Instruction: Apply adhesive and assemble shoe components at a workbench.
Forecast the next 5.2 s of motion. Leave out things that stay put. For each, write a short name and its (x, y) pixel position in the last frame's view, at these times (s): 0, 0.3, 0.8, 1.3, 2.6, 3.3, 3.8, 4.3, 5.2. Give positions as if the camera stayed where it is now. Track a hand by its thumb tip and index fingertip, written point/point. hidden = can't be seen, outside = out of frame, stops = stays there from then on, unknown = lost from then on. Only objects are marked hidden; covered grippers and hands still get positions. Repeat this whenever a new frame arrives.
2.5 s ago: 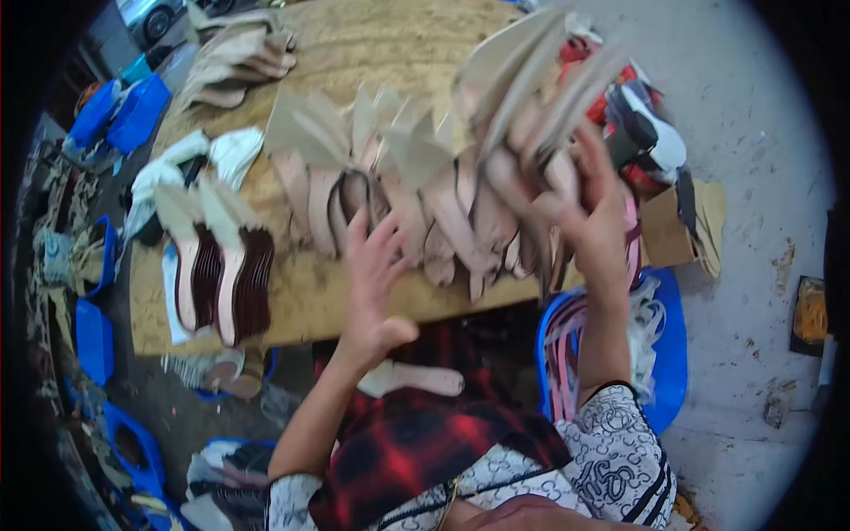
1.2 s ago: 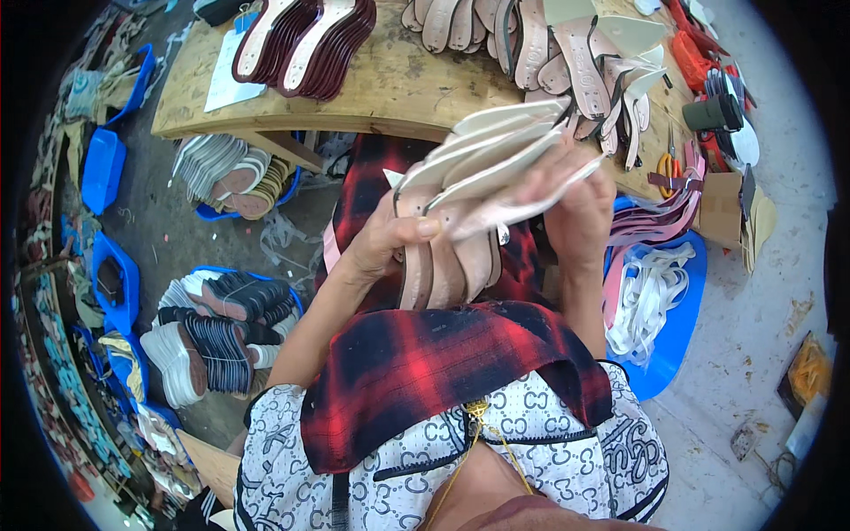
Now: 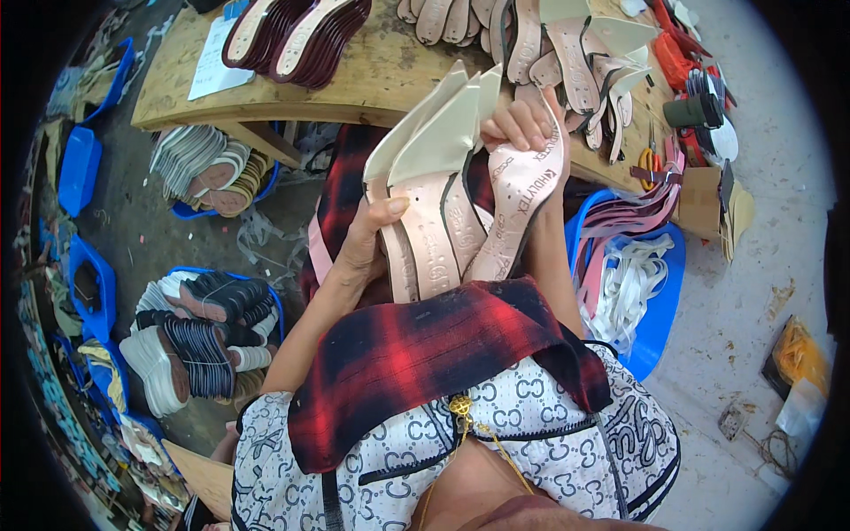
bunch of pink and cream insoles: (428, 192) (393, 187) (415, 162) (411, 139) (409, 143) (427, 114) (466, 90) (435, 79) (412, 54)
pink insole with cream pointed toe: (525, 179) (609, 100) (586, 27) (563, 28) (563, 28) (563, 28) (563, 28) (563, 28) hidden
pink insole with cream pointed toe: hidden hidden hidden hidden (464, 98) outside stops
pink insole with cream pointed toe: hidden hidden hidden hidden hidden hidden (488, 122) (612, 71) (613, 106)
left hand: (402, 207)/(421, 172) (366, 202)/(392, 159) (392, 165)/(410, 143) (402, 133)/(401, 116) (412, 120)/(425, 105) (419, 96)/(452, 89) (491, 168)/(464, 74) (454, 74)/(450, 44) (523, 28)/outside
right hand: (556, 94)/(559, 136) (677, 47)/(657, 51) (583, 39)/(623, 17) (464, 181)/(478, 121) (475, 169)/(499, 115) (567, 66)/(590, 37) (513, 216)/(510, 150) (627, 83)/(646, 76) (685, 116)/(670, 105)

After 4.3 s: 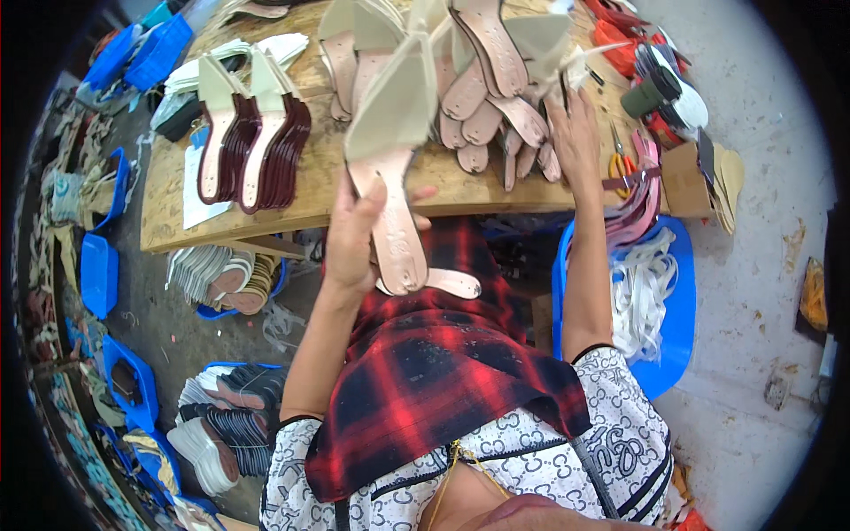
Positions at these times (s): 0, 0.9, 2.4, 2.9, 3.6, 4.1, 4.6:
bunch of pink and cream insoles: (388, 166) (357, 155) (353, 60) stops
pink insole with cream pointed toe: (560, 90) (582, 124) (511, 73) stops
left hand: (377, 181)/(376, 144) (408, 128)/(389, 98) (395, 170)/(368, 132) (387, 165)/(365, 133) (396, 157)/(377, 124) (394, 163)/(379, 134) (374, 263)/(369, 246)
right hand: (563, 107)/(583, 89) (630, 117)/(613, 111) (693, 147)/(708, 166) (694, 145)/(712, 169) (684, 143)/(686, 155) (652, 226)/(645, 227) (617, 197)/(612, 192)

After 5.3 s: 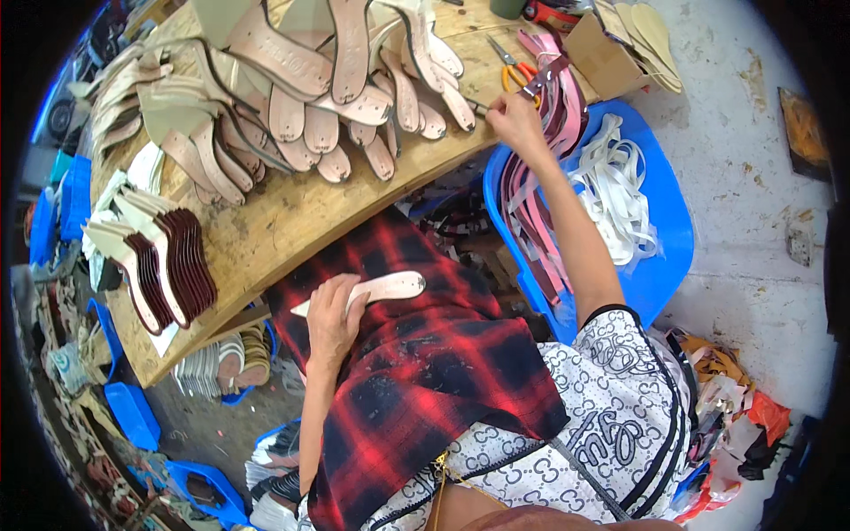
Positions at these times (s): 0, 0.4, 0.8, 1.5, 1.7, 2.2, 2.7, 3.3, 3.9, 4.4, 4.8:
pink insole with cream pointed toe: (364, 291) (364, 293) (363, 294) (361, 292) (360, 294) (308, 287) (340, 283) (341, 272) (385, 215) (352, 247) (379, 267)
small black thread snips: (481, 110) (479, 114) (582, 103) (665, 140) (700, 162) (337, 244) (362, 253) (371, 232) (384, 199) (370, 229) (391, 243)
maroon and pink binding strip: (545, 77) (545, 77) (545, 77) (579, 75) (651, 132) (335, 267) (358, 271) (354, 249) hidden hidden hidden
left hand: (363, 300)/(355, 282) (344, 309)/(334, 290) (354, 315)/(335, 285) (328, 307)/(288, 289) (318, 315)/(294, 317) (233, 273)/(232, 268) (297, 254)/(293, 252) (315, 237)/(300, 235) (346, 277)/(322, 199) (331, 255)/(311, 227) (345, 275)/(332, 263)
right hand: (490, 114)/(494, 112) (471, 111)/(478, 108) (572, 98)/(561, 93) (589, 76)/(597, 66) (666, 114)/(668, 109) (330, 247)/(328, 245) (350, 251)/(351, 248) (346, 249)/(347, 248) (372, 186)/(377, 205) (353, 240)/(362, 240) (381, 261)/(390, 265)

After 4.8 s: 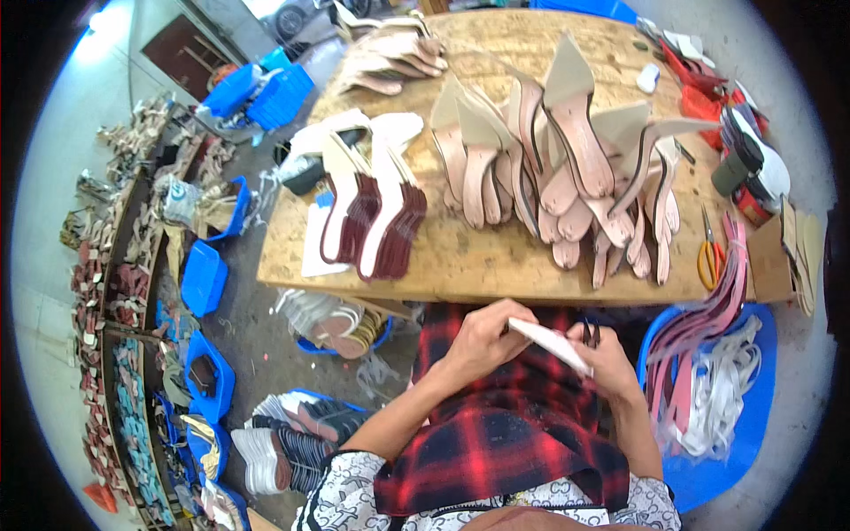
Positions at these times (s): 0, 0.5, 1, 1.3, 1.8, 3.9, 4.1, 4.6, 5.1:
pink insole with cream pointed toe: (551, 345) (487, 288) (523, 307) (521, 314) (531, 306) (543, 353) (548, 352) (538, 372) (534, 383)
small black thread snips: (591, 337) (615, 308) (586, 289) (580, 291) hidden (594, 377) (583, 348) (608, 321) (608, 319)
maroon and pink binding strip: hidden (583, 312) (553, 300) (549, 303) hidden (569, 328) (560, 318) (565, 336) (558, 348)
left hand: (533, 336)/(531, 321) (492, 269)/(491, 268) (530, 287)/(537, 292) (529, 297)/(532, 296) (542, 298)/(536, 279) (545, 398)/(536, 357) (562, 382)/(555, 354) (542, 404)/(556, 365) (541, 367)/(534, 377)
right hand: (564, 343)/(565, 350) (590, 300)/(583, 296) (559, 280)/(557, 279) (553, 284)/(552, 282) (556, 287)/(559, 288) (607, 344)/(586, 338) (588, 323)/(572, 324) (591, 307)/(577, 318) (605, 306)/(593, 320)

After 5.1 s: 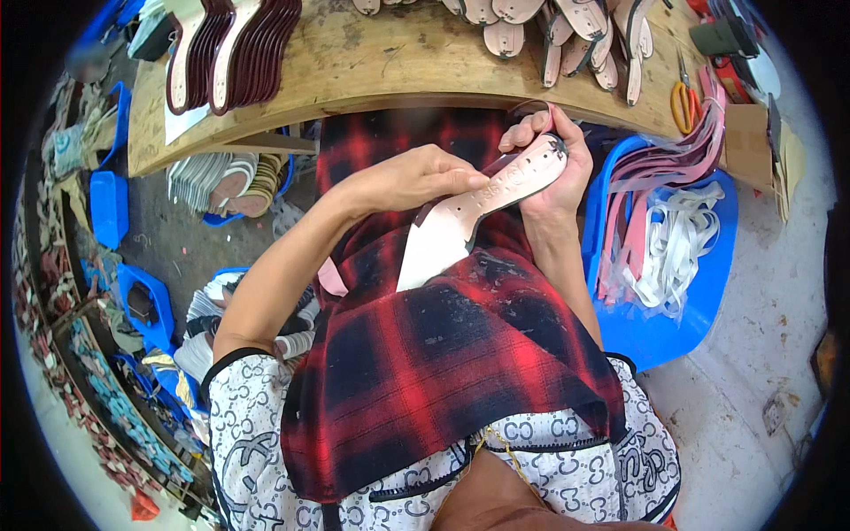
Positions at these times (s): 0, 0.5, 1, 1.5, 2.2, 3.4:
pink insole with cream pointed toe: (471, 210) (466, 170) (444, 207) (466, 83) (497, 147) (507, 136)
small black thread snips: (575, 127) (582, 120) (611, 104) hidden hidden (557, 148)
maroon and pink binding strip: (502, 162) (532, 103) (547, 103) (560, 96) (565, 108) (510, 105)
left hand: (479, 188)/(470, 203) (490, 218)/(473, 135) (491, 264)/(507, 146) (532, 69)/outside (481, 25)/(482, 16) (476, 184)/(490, 119)
right hand: (567, 112)/(551, 127) (563, 87)/(526, 68) (594, 65)/(568, 64) (539, 83)/(529, 65) (562, 123)/(520, 110) (512, 152)/(510, 114)

